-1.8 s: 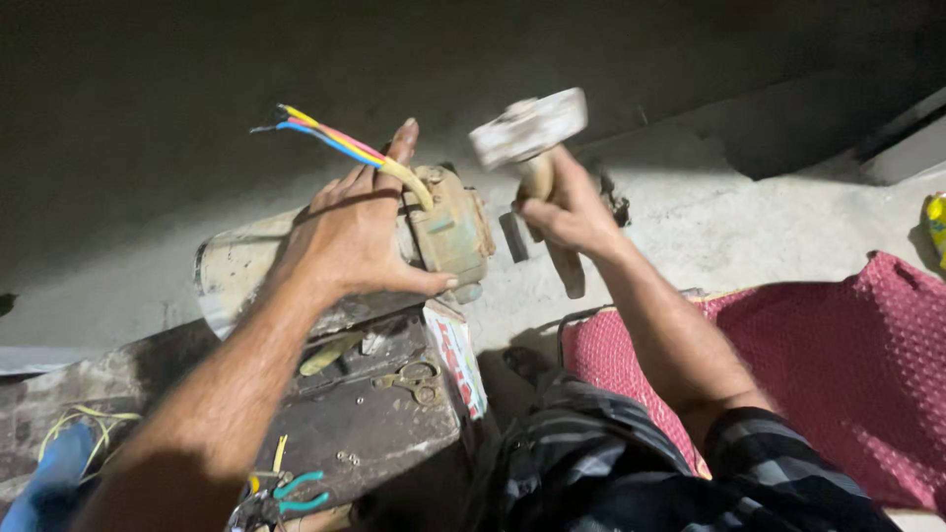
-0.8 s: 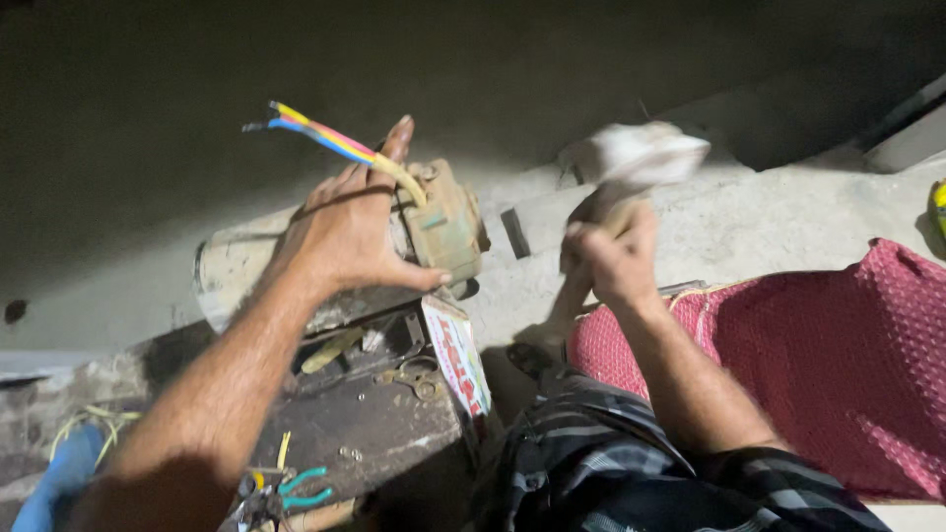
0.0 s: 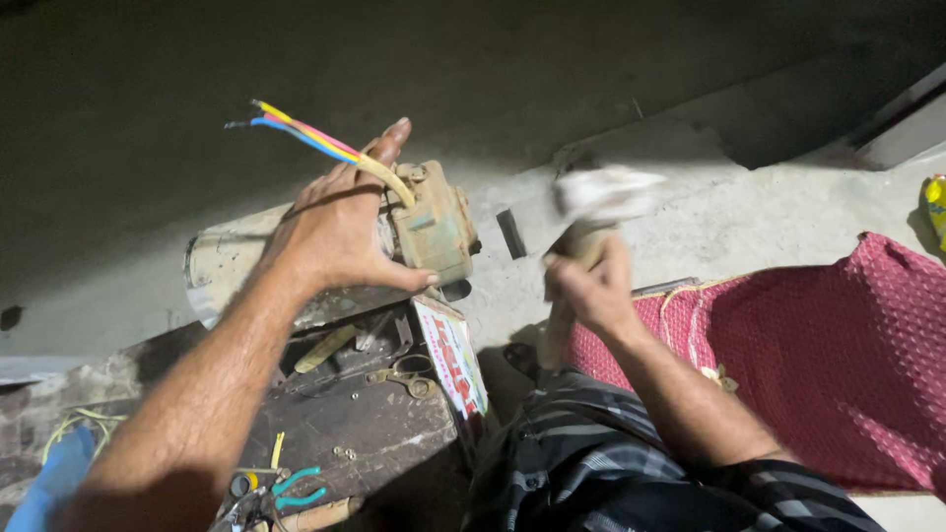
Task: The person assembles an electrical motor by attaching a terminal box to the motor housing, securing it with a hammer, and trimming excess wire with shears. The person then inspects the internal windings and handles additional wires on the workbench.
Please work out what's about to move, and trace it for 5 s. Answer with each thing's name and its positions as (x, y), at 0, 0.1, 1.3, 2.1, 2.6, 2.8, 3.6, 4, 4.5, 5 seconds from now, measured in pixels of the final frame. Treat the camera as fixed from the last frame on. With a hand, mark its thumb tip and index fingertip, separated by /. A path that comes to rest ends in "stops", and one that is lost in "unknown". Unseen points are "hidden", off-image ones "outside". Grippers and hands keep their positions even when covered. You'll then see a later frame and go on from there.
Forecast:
motor housing with end cap and cable: (337, 248) (337, 249) (325, 235) (326, 240) (336, 231) (332, 229) (343, 239) (346, 241) (334, 255) (330, 258)
hammer with wooden handle: (591, 236) (620, 237) (612, 247) (556, 220) (500, 154) (596, 102) (506, 167) (503, 225) (491, 230) (484, 240)
left hand: (422, 283)/(393, 120) (423, 283)/(394, 122) (419, 261)/(373, 92) (412, 264)/(373, 98) (425, 273)/(389, 102) (428, 279)/(391, 104) (420, 285)/(375, 118) (424, 271)/(356, 103) (404, 247)/(325, 90) (405, 250)/(329, 87)
right hand: (547, 262)/(553, 249) (561, 249)/(568, 238) (564, 267)/(566, 261) (541, 247)/(544, 213) (503, 191)/(491, 154) (556, 125)/(564, 107) (498, 196)/(493, 160) (487, 251)/(486, 216) (481, 253)/(486, 216) (488, 279)/(485, 243)

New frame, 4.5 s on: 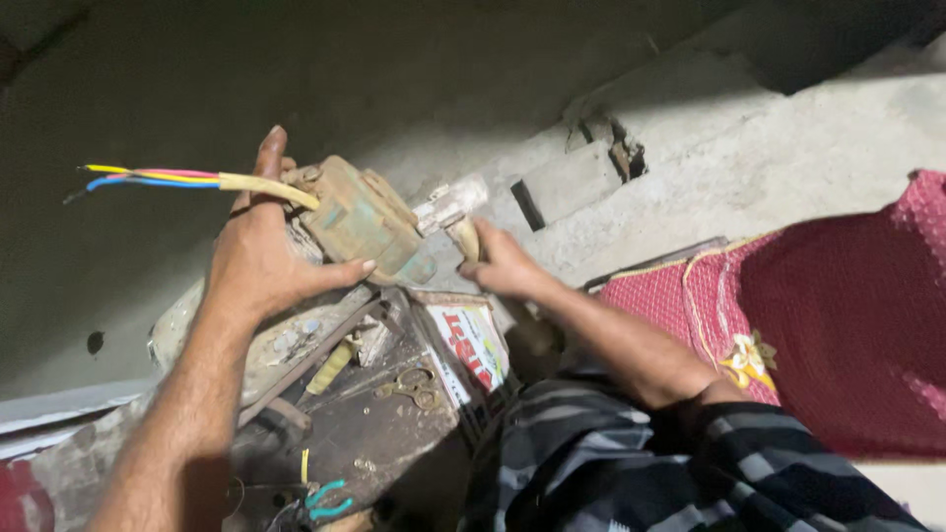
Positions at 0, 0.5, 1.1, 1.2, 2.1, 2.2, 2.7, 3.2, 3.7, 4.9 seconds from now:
motor housing with end cap and cable: (293, 281) (289, 284) (293, 282) (292, 283) (294, 224) (291, 236) (280, 240) (270, 235) (276, 248) (275, 243)
hammer with wooden handle: (466, 236) (466, 245) (506, 241) (549, 223) (519, 241) (518, 235) (482, 172) (494, 188) (512, 134) (475, 119)
left hand: (364, 266)/(265, 123) (367, 269)/(267, 119) (377, 268)/(277, 120) (375, 265)/(277, 118) (379, 198)/(304, 66) (386, 208)/(315, 67) (375, 214)/(285, 78) (372, 219)/(279, 80) (384, 221)/(285, 105) (342, 207)/(291, 94)
right hand: (459, 261)/(458, 223) (474, 285)/(468, 248) (496, 273)/(495, 239) (520, 239)/(539, 221) (486, 270)/(494, 245) (488, 261)/(496, 226) (470, 208)/(470, 172) (488, 227)/(482, 187) (493, 159)/(495, 131) (456, 148)/(461, 126)

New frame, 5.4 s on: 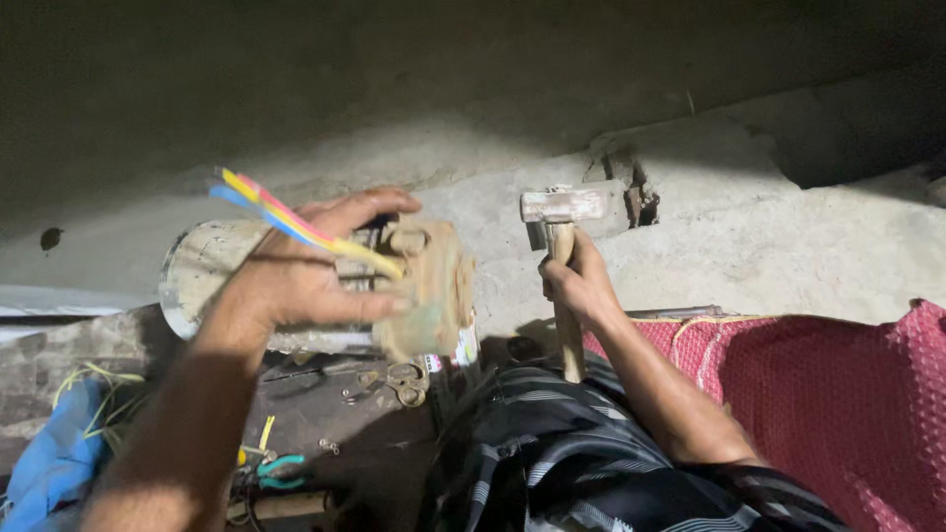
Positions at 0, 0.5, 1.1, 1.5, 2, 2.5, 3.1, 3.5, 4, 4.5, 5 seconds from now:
motor housing with end cap and cable: (318, 285) (343, 305) (338, 329) (344, 334) (394, 249) (392, 259) (367, 269) (338, 305) (356, 327) (356, 327) (312, 359)
hammer with wooden handle: (563, 248) (591, 326) (718, 356) (582, 318) (556, 425) (464, 370) (497, 492) (465, 433) (485, 427) (461, 413) (514, 398)
left hand: (402, 313)/(416, 204) (465, 392)/(466, 249) (454, 380)/(426, 226) (446, 381)/(398, 223) (493, 274)/(461, 219) (492, 262)/(481, 200) (476, 309)/(463, 221) (446, 349)/(430, 245) (387, 363)/(340, 290) (463, 494)/(436, 427) (371, 420)/(370, 300)
right hand: (545, 265)/(553, 243) (572, 341)/(565, 316) (708, 379)/(648, 338) (569, 336)/(552, 333) (501, 447)/(506, 421) (435, 406)/(421, 387) (431, 480)/(446, 471) (465, 444)/(472, 430) (431, 445)/(430, 432) (436, 409)/(427, 379) (497, 429)/(506, 404)

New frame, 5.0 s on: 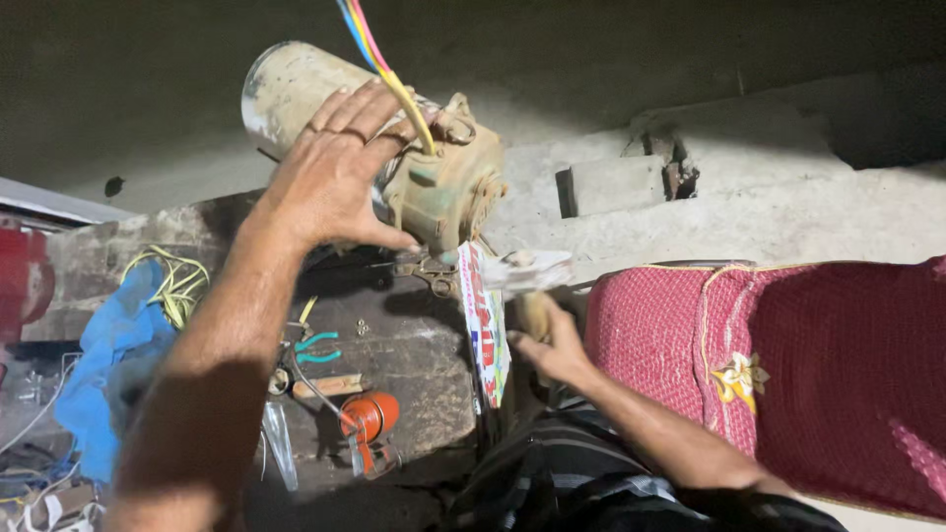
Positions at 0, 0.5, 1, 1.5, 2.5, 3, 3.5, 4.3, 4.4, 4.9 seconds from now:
motor housing with end cap and cable: (372, 145) (375, 113) (372, 93) (382, 88) (397, 88) (401, 76) (396, 87) (389, 54) (389, 61) (379, 67)
hammer with wooden handle: (532, 306) (599, 244) (613, 161) (574, 45) (589, 112) (589, 106) (530, 124) (513, 32) outside (534, 6)
left hand: (409, 251)/(422, 116) (470, 173)/(422, 32) (418, 82)/outside (419, 87)/(398, 1) (425, 95)/(399, 13) (432, 83)/(404, 6) (428, 89)/(393, 6) (442, 96)/(411, 4) (441, 99)/(409, 1) (435, 98)/(414, 11)
right hand: (514, 334)/(524, 313) (574, 289)/(585, 275) (577, 197)/(592, 189) (533, 99)/(549, 78) (553, 151)/(556, 157) (553, 149)/(551, 148) (520, 164)/(523, 135) (512, 77)/(505, 52) (521, 43)/(529, 25) (516, 68)/(523, 50)

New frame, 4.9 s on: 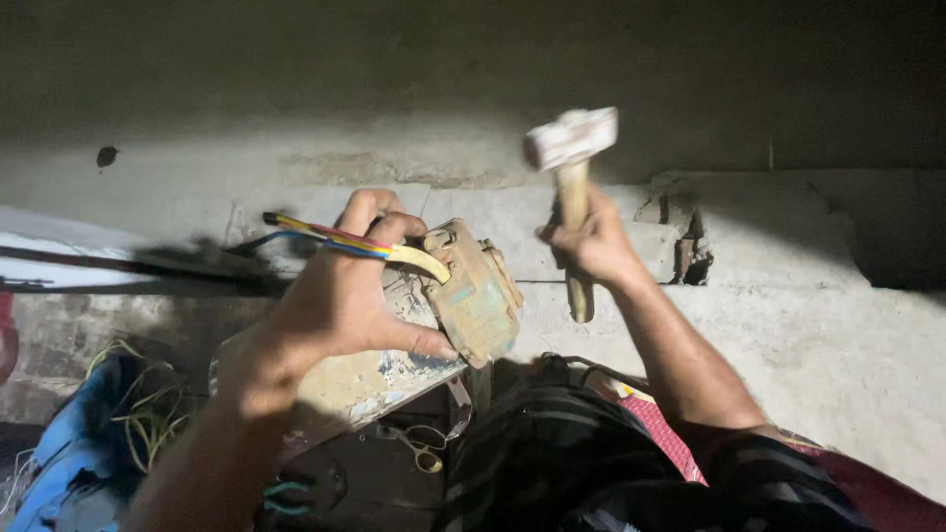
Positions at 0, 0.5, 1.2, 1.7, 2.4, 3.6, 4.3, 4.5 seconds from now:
motor housing with end cap and cable: (372, 332) (372, 331) (376, 316) (373, 324) (373, 324) (373, 324) (381, 278) (360, 255)
hammer with wooden handle: (573, 189) (630, 229) (635, 292) (556, 377) (405, 376) (372, 408) stops
left hand: (440, 360)/(423, 246) (442, 348)/(417, 229) (444, 268)/(406, 152) (279, 380)/(235, 248) outside (331, 449)/(286, 409) (447, 421)/(359, 379) (486, 413)/(388, 366)
right hand: (545, 235)/(556, 211) (591, 265)/(598, 236) (614, 324)/(614, 298) (581, 398)/(578, 375) (418, 400)/(406, 358) (517, 324)/(539, 286) (475, 181)/(479, 110) (425, 136)/(421, 77)

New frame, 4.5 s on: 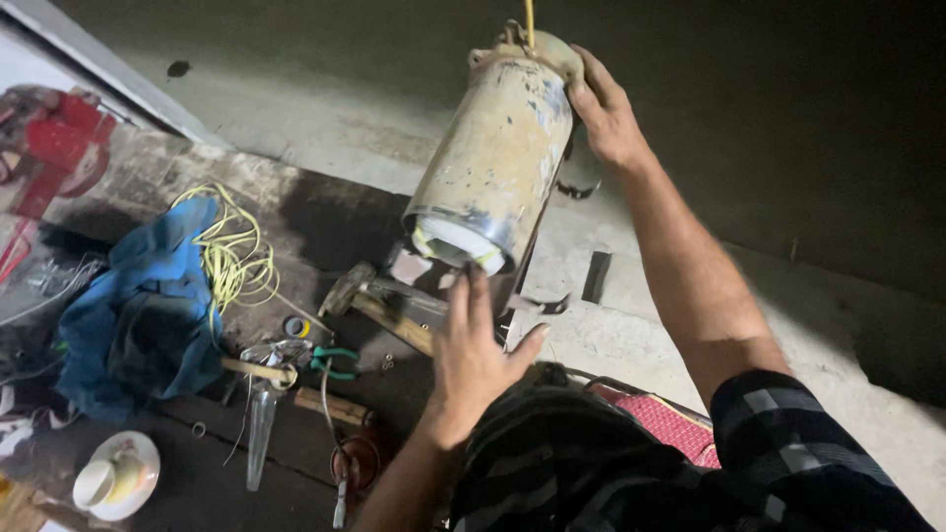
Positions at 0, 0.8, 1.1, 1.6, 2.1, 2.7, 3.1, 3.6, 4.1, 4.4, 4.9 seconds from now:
motor housing with end cap and cable: (495, 155) (486, 157) (484, 167) (462, 166) (448, 183) (448, 180) (437, 177) (480, 177) (469, 183) (455, 190) (447, 194)
orange oil can: (359, 461) (359, 461) (359, 461) (359, 461) (359, 461) (359, 461) (359, 461) (345, 471) (249, 522) (247, 526) (230, 530)
left hand: (541, 330)/(470, 265) (458, 271)/(409, 217) (475, 267)/(412, 206) (478, 291)/(418, 229) (409, 247)/(360, 209) (218, 496)/(164, 475) (387, 519)/(333, 504) (352, 493)/(336, 490) outside outside (333, 455)/(295, 444)
right hand: (570, 89)/(570, 50) (527, 247)/(570, 184) (511, 251)/(549, 180) (521, 236)/(531, 157) (528, 244)/(523, 169) (537, 240)/(527, 170) (512, 225)/(512, 167) (552, 215)/(549, 182) (536, 224)/(530, 166) (520, 223)/(515, 162) (518, 227)/(511, 162)

